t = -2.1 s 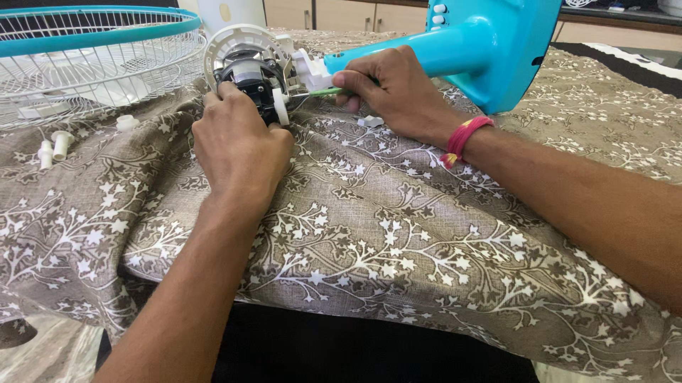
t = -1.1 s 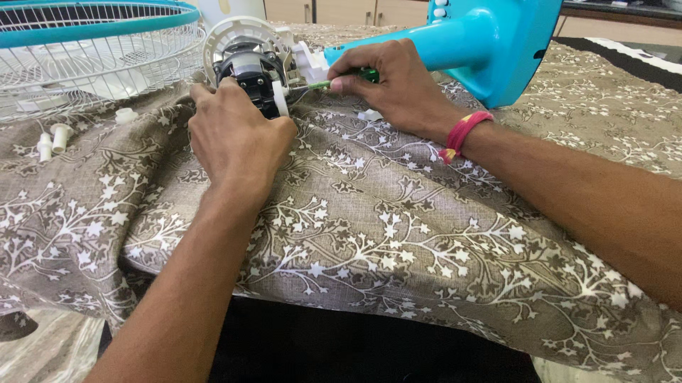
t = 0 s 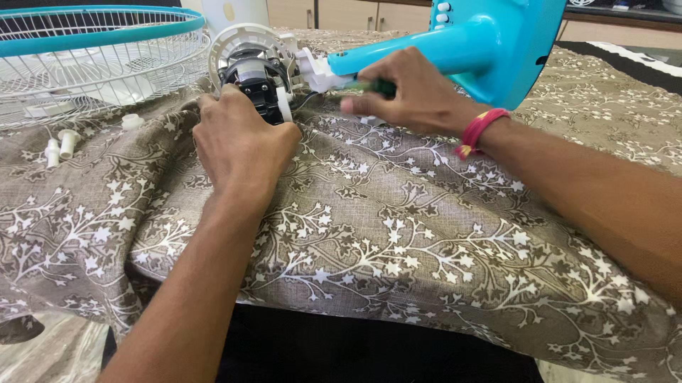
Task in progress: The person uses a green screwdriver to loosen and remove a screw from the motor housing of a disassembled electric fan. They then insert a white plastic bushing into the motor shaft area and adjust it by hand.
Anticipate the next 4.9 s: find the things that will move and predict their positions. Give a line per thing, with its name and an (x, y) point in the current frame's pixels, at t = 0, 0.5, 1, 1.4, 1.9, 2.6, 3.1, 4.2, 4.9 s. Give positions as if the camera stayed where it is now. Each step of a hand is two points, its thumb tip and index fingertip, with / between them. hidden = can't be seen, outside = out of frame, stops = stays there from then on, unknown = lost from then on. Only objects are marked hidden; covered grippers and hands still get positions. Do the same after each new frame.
green screwdriver: (368, 86) (379, 78) (395, 68) (407, 69) (443, 120) (467, 140) stops
fan motor assembly: (254, 74) (258, 75) (282, 77) stops
turquoise fan base: (480, 44) (485, 45) (489, 40) (494, 41) (482, 41) stops
left hand: (278, 135)/(234, 111) (266, 131)/(232, 108) (283, 138)/(269, 92) (276, 130)/(254, 97) (271, 122)/(248, 93) (269, 119)/(249, 90) (279, 128)/(266, 97) (282, 116)/(273, 97) (105, 147)/(58, 167)
right hand: (349, 110)/(391, 111) (380, 92)/(369, 43) (394, 83)/(386, 38) (407, 80)/(412, 53) (429, 112)/(432, 110) (380, 130)/(381, 117) (373, 137)/(381, 127) (372, 139)/(377, 127) (368, 89)/(381, 104)

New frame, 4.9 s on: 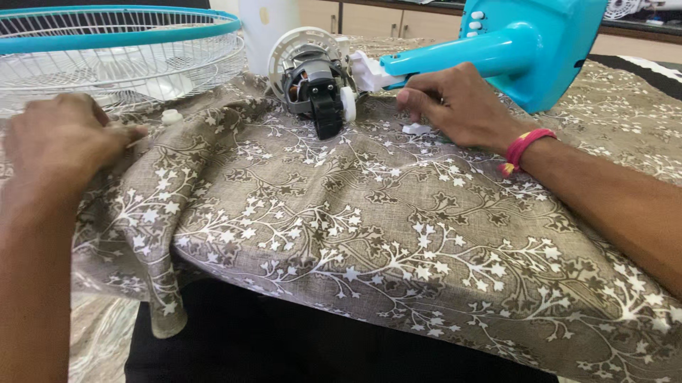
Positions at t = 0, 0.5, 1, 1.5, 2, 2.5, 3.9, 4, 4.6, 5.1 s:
round white plastic cap: (172, 117) (172, 117) (172, 117) (172, 117) (172, 117) (171, 112) (183, 77) (204, 77) (355, 77) (370, 77)
left hand: (139, 140)/(95, 157) (134, 121)/(120, 119) (146, 140)/(146, 128) (150, 145)/(140, 134) (134, 105)/(146, 90) (158, 110)/(163, 109) (206, 89)/(202, 82) (260, 78)/(251, 67) (352, 86)/(345, 86) (310, 74)/(307, 61)
right hand: (397, 94)/(408, 110) (395, 96)/(400, 109) (395, 97)/(398, 113) (402, 100)/(402, 118) (401, 101)/(402, 120) (398, 103)/(399, 122) (352, 124)/(339, 94) (353, 116)/(353, 85) (354, 100)/(356, 67) (373, 92)/(370, 73)

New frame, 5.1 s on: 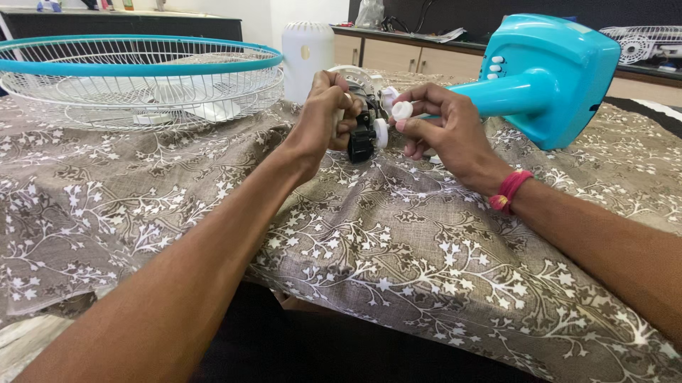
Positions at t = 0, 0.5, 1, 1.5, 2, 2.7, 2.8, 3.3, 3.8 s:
round white plastic cap: (402, 111) (400, 113) (391, 173) (392, 165) (383, 174) stops
thin white plastic pin: (347, 99) (354, 96) (324, 103) (299, 109) (293, 107) (284, 105) (282, 105) hidden hidden
left hand: (345, 105)/(343, 93) (340, 73)/(358, 97) (309, 110)/(307, 127) (283, 103)/(304, 116) (296, 115)/(287, 126) (273, 83)/(282, 92) (263, 81)/(301, 93) (293, 96)/(313, 96) (322, 151)/(303, 154)
right hand: (401, 123)/(398, 106) (398, 125)/(396, 108) (388, 184)/(403, 180) (404, 177)/(383, 162) (393, 192)/(389, 172) (412, 114)/(409, 149) (407, 117)/(406, 150) (400, 123)/(397, 150) (400, 122)/(397, 149)

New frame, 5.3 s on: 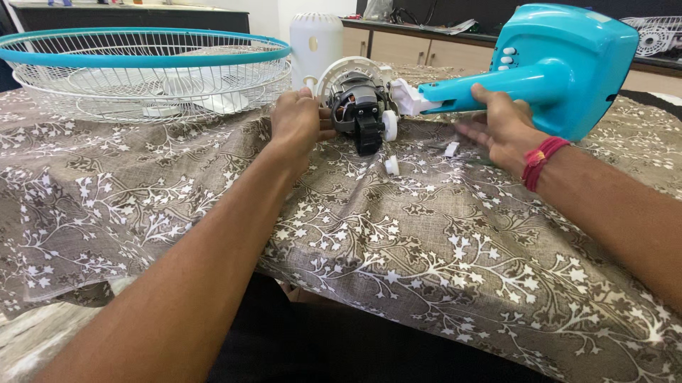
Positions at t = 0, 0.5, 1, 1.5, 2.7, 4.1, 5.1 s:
fan motor assembly: (357, 103) (391, 114) (395, 108) (388, 97) stops
turquoise fan base: (543, 82) (457, 55) (442, 52) stops
flanged white plastic bushing: (309, 85) (347, 91) (350, 96) (400, 124) (412, 128) (415, 130) (406, 128)
left hand: (306, 91)/(318, 101) (336, 90)/(359, 104) (371, 96)/(365, 108) (394, 132)/(379, 135) (391, 141)/(392, 131) (383, 138)/(382, 126) (388, 133)/(385, 127)
right hand: (474, 87)/(481, 93) (453, 72)/(443, 81) (446, 75)/(444, 77) (401, 131)/(393, 121) (409, 122)/(409, 138) (402, 138)/(403, 131) (407, 128)/(405, 132)

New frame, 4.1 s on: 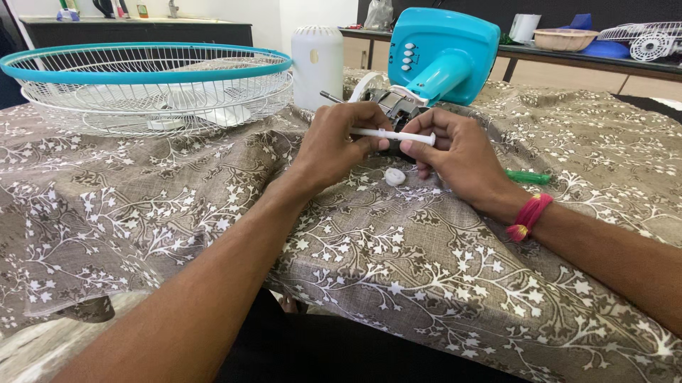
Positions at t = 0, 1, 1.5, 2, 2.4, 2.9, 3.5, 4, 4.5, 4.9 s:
thin white plastic pin: (371, 132) (374, 133) (393, 133) (375, 133) (378, 135) stops
flanged white plastic bushing: (418, 138) (409, 137) (420, 134) (407, 137) (418, 139) (403, 140) (412, 143) stops
left hand: (386, 146)/(385, 135) (390, 142)/(388, 136) (393, 131)/(378, 146) (390, 137)/(380, 138) stops
right hand: (405, 146)/(406, 138) (409, 136)/(408, 140) (407, 146)/(409, 133) (417, 122)/(406, 141) (402, 153)/(404, 136) (407, 133)/(402, 151) (412, 125)/(399, 145) (398, 155)/(403, 135) (408, 137)/(399, 149) (401, 145)/(405, 132)

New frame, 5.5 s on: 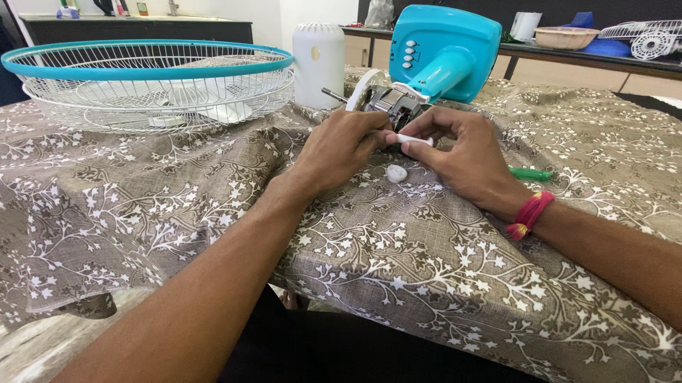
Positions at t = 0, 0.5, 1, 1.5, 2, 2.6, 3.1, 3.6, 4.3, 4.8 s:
flanged white plastic bushing: (416, 140) (415, 141) (418, 138) (407, 142) (411, 138) (405, 136) (402, 137) (410, 143) (403, 137) (407, 139)
left hand: (394, 134)/(386, 138) (394, 135)/(386, 138) (395, 127)/(381, 146) (382, 133)/(384, 125) (384, 139)/(386, 126) (384, 140)/(384, 124) (385, 141)/(384, 125) (386, 141)/(388, 126) (380, 138)/(384, 125) (380, 139)/(385, 125)
right hand: (404, 145)/(406, 138) (400, 145)/(402, 134) (402, 155)/(407, 135) (410, 133)/(394, 154) (404, 143)/(404, 141) (405, 138)/(407, 136) (404, 137)/(402, 145) (409, 128)/(403, 151) (404, 136)/(406, 151) (407, 129)/(400, 138)

